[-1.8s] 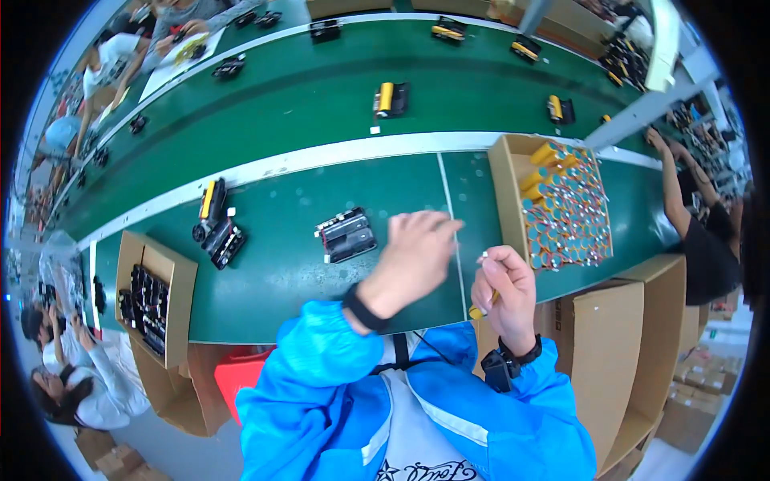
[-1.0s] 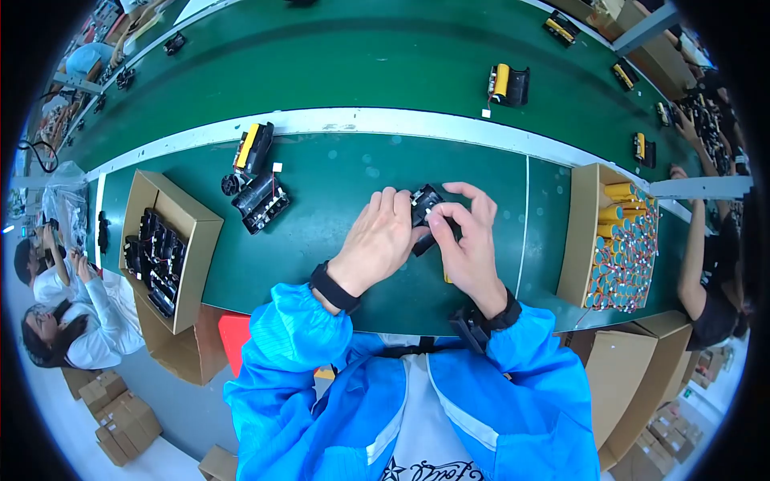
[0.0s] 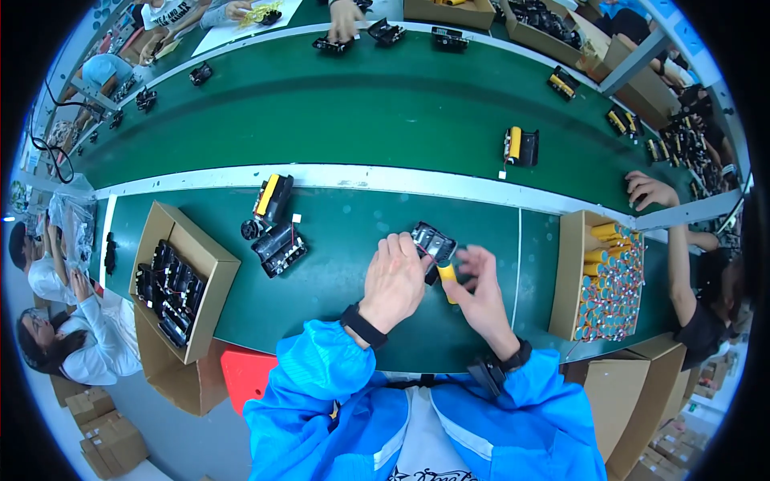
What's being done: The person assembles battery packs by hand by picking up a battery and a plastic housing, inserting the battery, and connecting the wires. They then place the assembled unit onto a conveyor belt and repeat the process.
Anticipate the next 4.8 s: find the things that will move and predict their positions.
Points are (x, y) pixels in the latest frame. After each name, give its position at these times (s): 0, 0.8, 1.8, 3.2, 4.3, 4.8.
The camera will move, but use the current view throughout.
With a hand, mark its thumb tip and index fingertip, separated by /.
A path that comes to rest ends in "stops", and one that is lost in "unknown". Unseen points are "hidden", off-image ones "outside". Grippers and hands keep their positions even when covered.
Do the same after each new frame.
black plastic housing: (431, 247) (446, 237) (437, 239) (456, 172) (458, 124) (458, 124)
yellow battery with wires: (449, 283) (468, 247) (439, 238) (454, 156) (455, 116) (455, 116)
black plastic housing: (385, 32) (385, 32) (385, 32) (385, 32) (418, 112) (412, 286)
yellow battery with wires: hidden hidden hidden (598, 249) (494, 300) (458, 312)
left hand: (429, 260)/(411, 243) (438, 250)/(420, 234) (404, 262)/(419, 242) (449, 180)/(432, 168) (373, 154)/(370, 152) (420, 279)/(418, 242)
right hand: (449, 275)/(452, 265) (455, 266)/(461, 239) (427, 256)/(448, 220) (593, 242)/(595, 244) (512, 265)/(501, 263) (462, 269)/(456, 272)

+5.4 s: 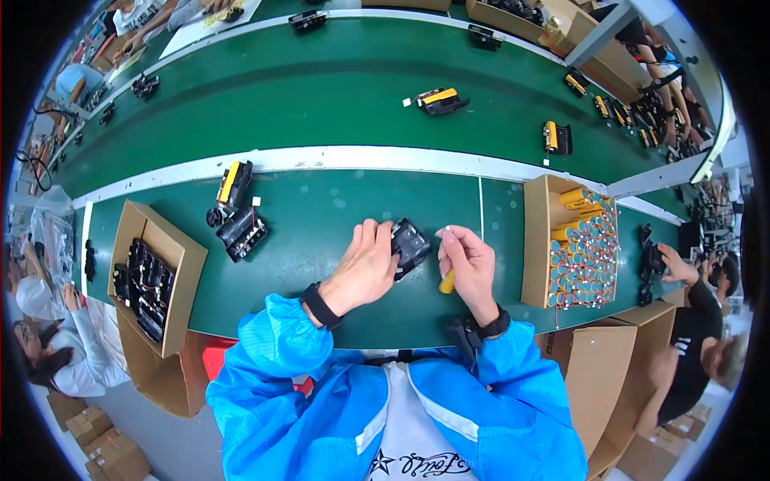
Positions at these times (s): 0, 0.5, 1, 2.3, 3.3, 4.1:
black plastic housing: (407, 247) (408, 238) (407, 238) (416, 230) (407, 222) (400, 217)
yellow battery with wires: (448, 283) (416, 280) (418, 274) (450, 221) (417, 222) (405, 212)
left hand: (394, 259)/(387, 220) (401, 250)/(394, 211) (399, 249)/(395, 224) (411, 249)/(397, 224) (377, 258)/(398, 227) (375, 253)/(382, 218)
right hand: (443, 240)/(439, 240) (407, 237)/(404, 236) (407, 235)/(405, 238) (450, 234)/(450, 216) (400, 247)/(410, 221) (382, 248)/(412, 200)

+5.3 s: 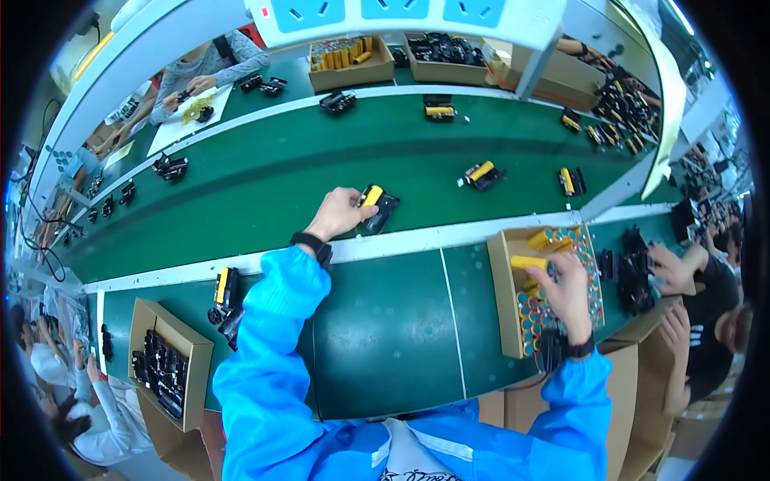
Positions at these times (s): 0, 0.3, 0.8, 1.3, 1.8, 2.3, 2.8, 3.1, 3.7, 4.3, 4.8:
black plastic housing: (337, 103) (337, 103) (329, 121) (354, 307) (371, 325) (372, 315) (373, 313) (375, 313) (378, 314) (378, 309) (363, 308)
yellow battery with wires: (529, 262) (597, 325) (515, 352) (406, 349) (429, 345) (378, 349) (387, 348) (395, 347) (410, 320) (392, 314) (372, 315)
left hand: (375, 209)/(359, 207) (354, 130)/(342, 122) (329, 137)/(325, 132) (377, 340)/(370, 336) (365, 326)/(366, 305) (374, 324)/(359, 308) (373, 319)/(359, 308) (373, 321)/(361, 311) (380, 320)/(362, 311) (381, 316)/(363, 309) (355, 336)/(361, 308)
right hand: (536, 270)/(546, 260) (613, 326)/(609, 311) (531, 333)/(511, 327) (407, 322)/(397, 324) (421, 323)/(422, 321) (380, 314)/(380, 310) (379, 307)/(377, 306) (382, 307)/(381, 304) (423, 325)/(414, 310) (393, 325)/(392, 307) (374, 327)/(371, 309)

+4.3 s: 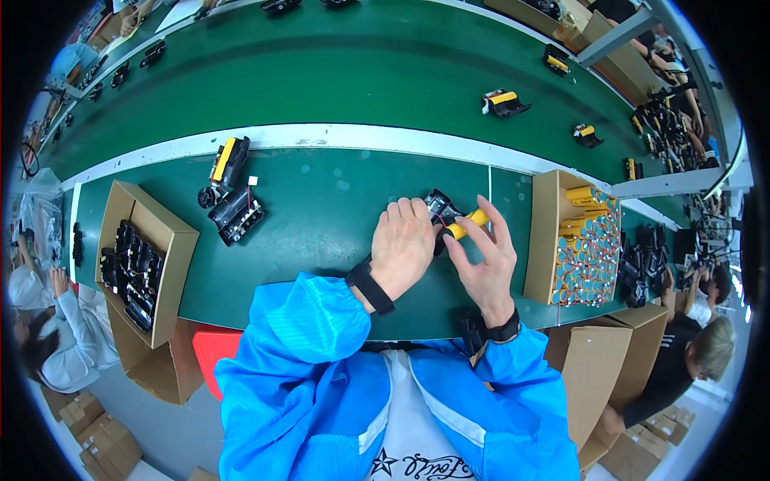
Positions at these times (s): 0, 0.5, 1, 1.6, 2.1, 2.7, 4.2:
black plastic housing: (440, 216) (431, 211) (430, 209) (425, 210) (453, 222) (438, 106) (467, 108)
yellow battery with wires: (468, 224) (442, 220) (434, 209) (432, 202) (454, 213) (434, 95) (460, 102)
yellow battery with wires: hidden hidden hidden hidden hidden (578, 195) (439, 286)
left hand: (433, 226)/(417, 214) (403, 242)/(420, 211) (389, 237)/(412, 213) (413, 220)/(403, 201) (418, 225)/(411, 194) (426, 104)/(408, 95) (422, 261)/(416, 255)
right hand: (452, 238)/(460, 217) (427, 237)/(430, 215) (420, 232)/(439, 201) (407, 233)/(431, 192) (488, 235)/(497, 213) (581, 198)/(593, 195) (449, 254)/(424, 263)

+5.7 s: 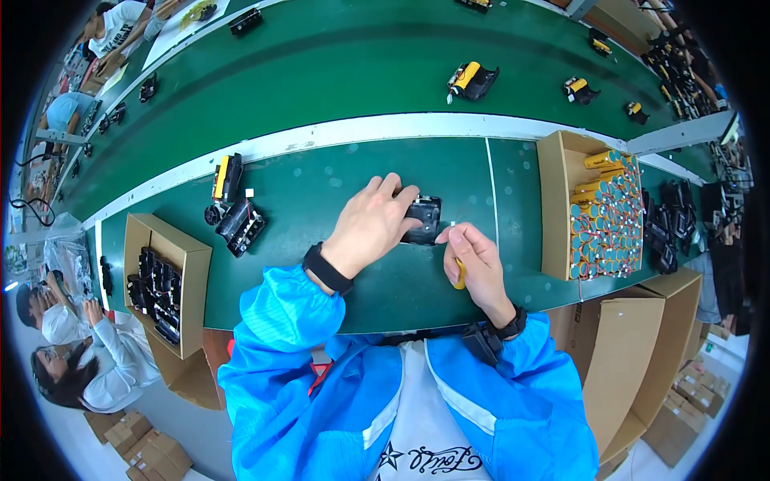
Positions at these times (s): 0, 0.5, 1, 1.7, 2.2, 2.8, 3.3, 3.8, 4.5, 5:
black plastic housing: (419, 220) (423, 214) (426, 215) (425, 217) (425, 216) (427, 213) (430, 212) (428, 202) (416, 204) (407, 203)
yellow battery with wires: (458, 273) (445, 263) (444, 264) (440, 265) (438, 266) (439, 255) (470, 213) (451, 201) (424, 209) (406, 200)
left hand: (411, 226)/(416, 192) (415, 228)/(405, 194) (418, 225)/(403, 208) (417, 227)/(405, 209) (416, 226)/(404, 210) (420, 227)/(401, 213) (429, 226)/(406, 215) (431, 217)/(409, 211) (390, 233)/(409, 205) (370, 236)/(391, 210)
right hand: (455, 234)/(436, 244) (436, 228)/(426, 225) (425, 215)/(423, 211) (425, 215)/(425, 212) (426, 215)/(425, 213) (430, 220)/(432, 215) (477, 225)/(474, 203) (440, 223)/(446, 203) (415, 223)/(428, 191) (401, 226)/(411, 185)

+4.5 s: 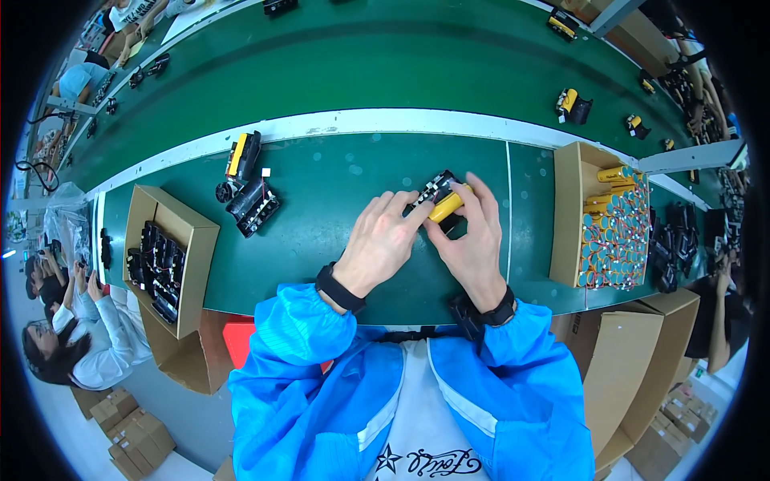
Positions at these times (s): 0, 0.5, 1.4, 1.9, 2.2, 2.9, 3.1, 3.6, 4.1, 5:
black plastic housing: (440, 200) (432, 196) (454, 192) (395, 66) (409, 62) stops
yellow battery with wires: (448, 206) (433, 194) (447, 181) (382, 60) (400, 61) stops
black plastic housing: hidden hidden outside outside outside outside (371, 15) (419, 214) (419, 201) (420, 192)
yellow battery with wires: hidden hidden hidden (594, 219) (585, 207) (608, 283) (550, 262) (465, 247) hidden hidden
left hand: (407, 225)/(430, 199) (387, 227)/(411, 202) (430, 189)/(409, 181) (399, 81)/(371, 76) (379, 45)/(361, 44) (316, 5)/outside (343, 39)/outside (403, 218)/(424, 181) (414, 213)/(400, 177) (409, 219)/(406, 184)
right hand: (434, 217)/(450, 187) (419, 219)/(434, 179) (581, 222)/(585, 204) (589, 228)/(585, 212) (587, 211)/(588, 197) (629, 282)/(624, 254) (566, 234)/(534, 236) (459, 228)/(446, 228) (428, 204)/(429, 201) (422, 197)/(419, 196)

